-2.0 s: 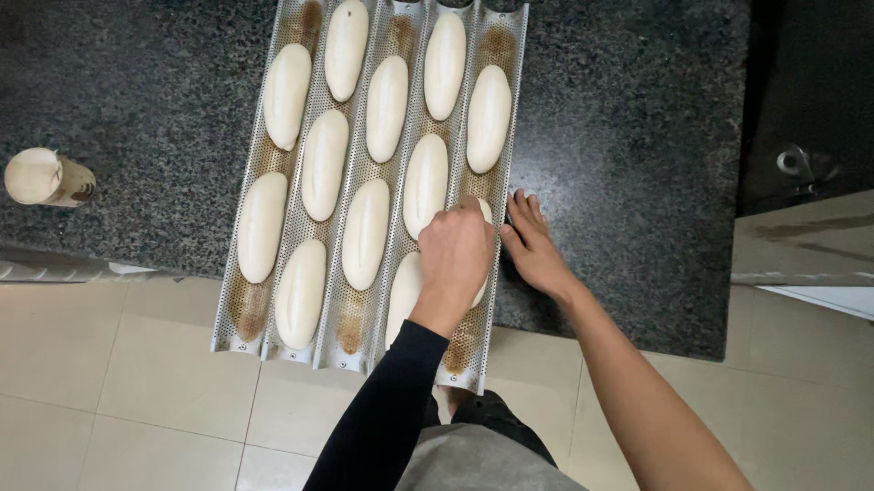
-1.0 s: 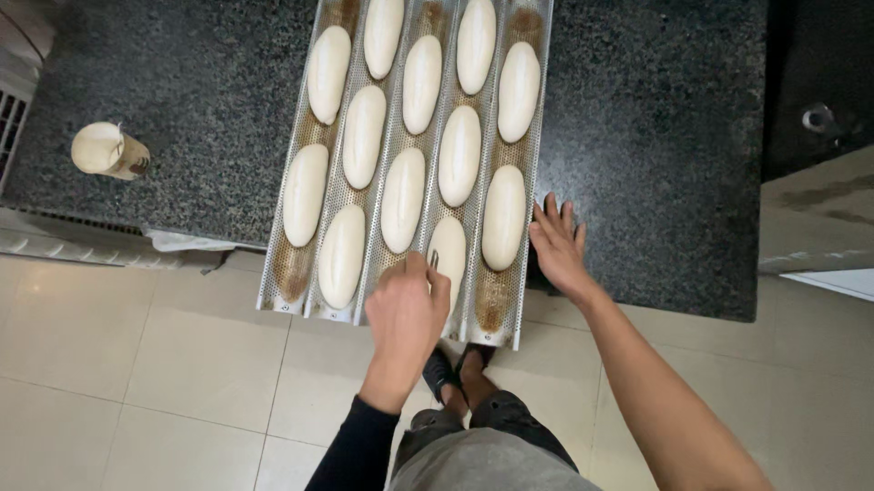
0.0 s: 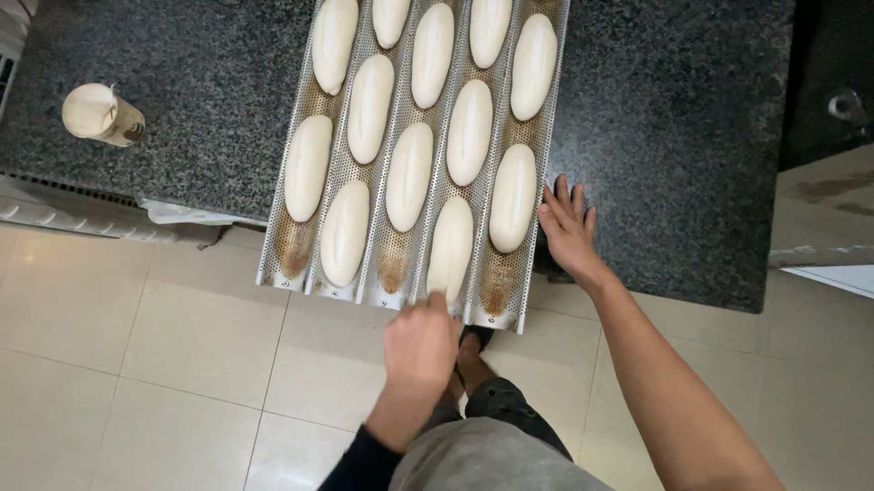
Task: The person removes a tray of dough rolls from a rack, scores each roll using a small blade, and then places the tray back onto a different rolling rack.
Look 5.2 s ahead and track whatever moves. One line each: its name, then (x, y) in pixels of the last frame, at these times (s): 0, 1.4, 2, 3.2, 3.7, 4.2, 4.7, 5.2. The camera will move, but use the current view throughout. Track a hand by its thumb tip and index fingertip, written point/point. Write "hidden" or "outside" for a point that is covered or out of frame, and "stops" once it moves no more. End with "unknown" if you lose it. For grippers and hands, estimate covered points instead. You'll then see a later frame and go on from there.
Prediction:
browned perforated baguette tray with dough rolls: (421, 117) (421, 117) (421, 117) (421, 117) (341, 135) (299, 182) (312, 302) outside
small razor blade: hidden (154, 212) hidden (95, 181) (95, 181) (95, 181) hidden hidden
left hand: (449, 316)/(437, 314) (107, 224)/(119, 223) (68, 189)/(52, 167) (195, 210)/(201, 207) (187, 197)/(204, 202) (118, 206)/(161, 233) (132, 243)/(175, 259) (268, 441)/(294, 424)
right hand: (542, 205)/(544, 184) (155, 103)/(157, 103) (105, 119)/(110, 118) (441, 192)/(457, 196) (450, 235)/(462, 242) (403, 306)/(403, 307) outside/(348, 482) outside

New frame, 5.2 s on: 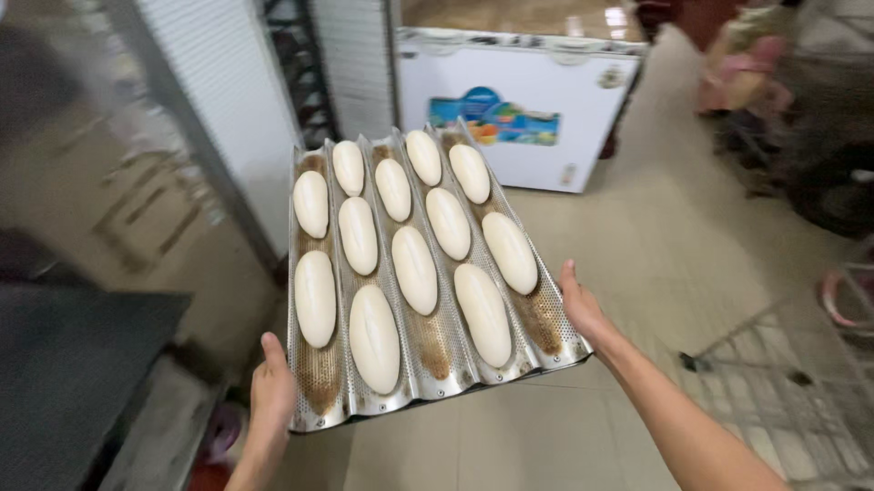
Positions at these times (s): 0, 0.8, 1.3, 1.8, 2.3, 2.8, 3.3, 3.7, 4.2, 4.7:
browned perforated baguette tray with dough rolls: (407, 243) outside outside outside outside outside outside outside outside hidden
left hand: (268, 336)/(291, 360) (654, 141)/(635, 173) (866, 94)/(817, 144) outside outside outside outside outside outside/(792, 7) outside
right hand: (569, 265)/(550, 293) outside outside outside outside outside outside outside outside outside

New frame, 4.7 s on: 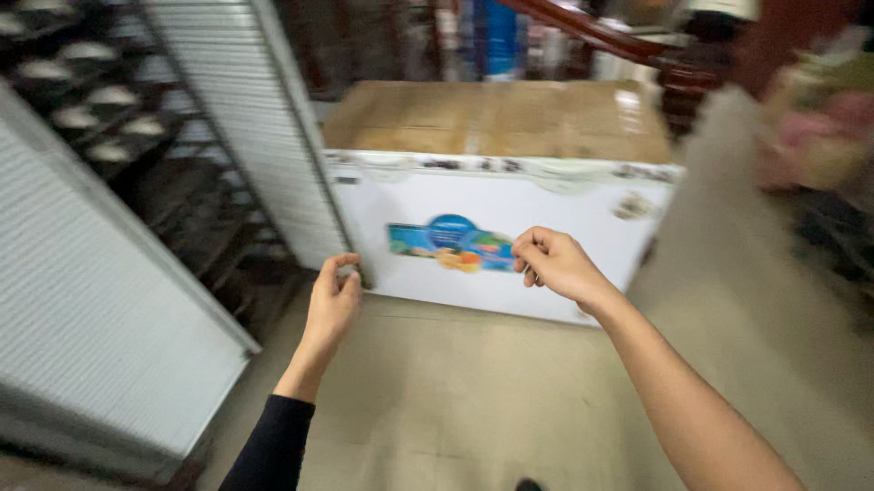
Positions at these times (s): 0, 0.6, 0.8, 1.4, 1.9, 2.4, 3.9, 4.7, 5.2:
silver perforated baguette tray with dough rolls: hidden (84, 124) (84, 124) (84, 124) (84, 124) (80, 143) (101, 113) (110, 123) (123, 125)
left hand: (356, 274)/(358, 261) (123, 214)/(133, 224) (62, 204)/(69, 217) (45, 141)/(54, 154) (41, 164)/(56, 183) (45, 168)/(50, 186) (52, 210)/(83, 234) (43, 203)/(75, 244) (52, 222)/(103, 254)
right hand: (519, 245)/(515, 258) (269, 130)/(271, 143) (202, 114)/(207, 129) (137, 85)/(148, 104) (121, 114)/(134, 127) (127, 128)/(136, 143) (229, 130)/(224, 155) (226, 117)/(236, 140) (241, 118)/(255, 140)

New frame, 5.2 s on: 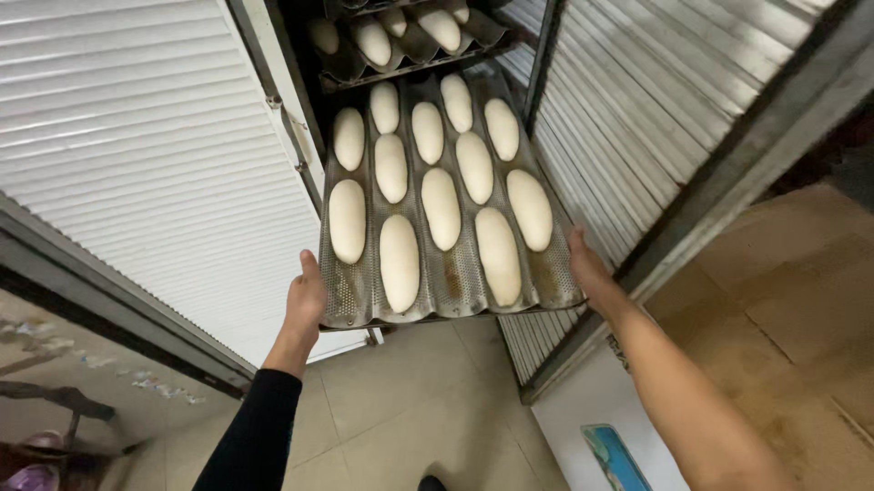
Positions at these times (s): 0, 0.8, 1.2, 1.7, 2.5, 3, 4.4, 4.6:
silver perforated baguette tray with dough rolls: (436, 179) (432, 386) outside outside outside outside outside outside
left hand: (306, 251)/(332, 288) (250, 482)/outside outside outside outside outside outside outside
right hand: (577, 228)/(573, 244) (630, 413)/(591, 420) (476, 483)/(455, 481) outside (96, 477)/(144, 473) (107, 440)/(146, 452) outside outside

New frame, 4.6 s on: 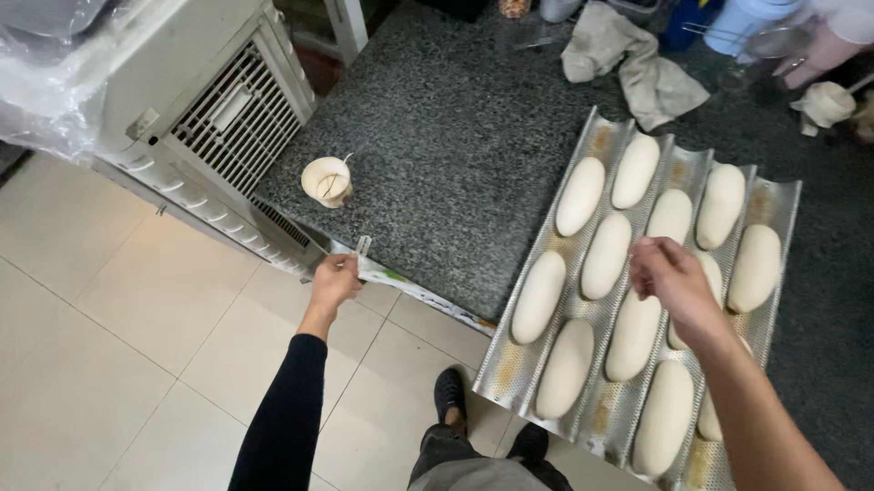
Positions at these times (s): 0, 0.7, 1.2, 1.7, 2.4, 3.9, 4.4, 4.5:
small razor blade: (363, 247) (457, 239) (567, 251) (563, 251) (533, 160) (556, 167) (572, 170) (576, 171)
left hand: (354, 254)/(355, 260) (445, 246)/(448, 251) (558, 255)/(550, 259) (547, 254)/(546, 258) (531, 167)/(521, 170) (553, 177)/(543, 182) (567, 145)/(560, 143) (567, 146)/(558, 144)
right hand: (641, 244)/(632, 253) (557, 240)/(547, 247) (575, 254)/(570, 252) (582, 253)/(575, 254) (680, 210)/(664, 224) (668, 210)/(653, 225) (682, 223)/(665, 238) (684, 226)/(667, 241)

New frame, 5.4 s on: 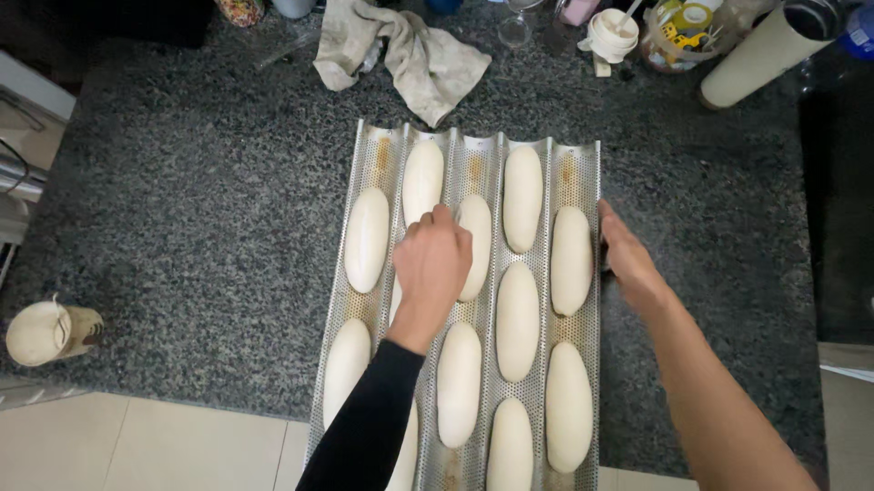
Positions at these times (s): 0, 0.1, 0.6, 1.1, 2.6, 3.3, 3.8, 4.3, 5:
small razor blade: (457, 215) (467, 204) (475, 230) (484, 258) (553, 209) (537, 248) (524, 279) (322, 340) hidden
left hand: (456, 226)/(447, 225) (465, 215)/(458, 214) (473, 212)/(467, 212) (480, 271)/(472, 278) (552, 221)/(541, 220) (566, 209)/(556, 213) (520, 300)/(511, 303) (318, 356)/(308, 365) (334, 301)/(324, 301)
right hand: (611, 215)/(602, 200) (610, 215)/(602, 198) (603, 214)/(597, 193) (597, 210)/(589, 192) (596, 191)/(584, 175) (595, 184)/(582, 170) (582, 172)/(566, 164) (549, 227)/(537, 224) (453, 276)/(439, 285)

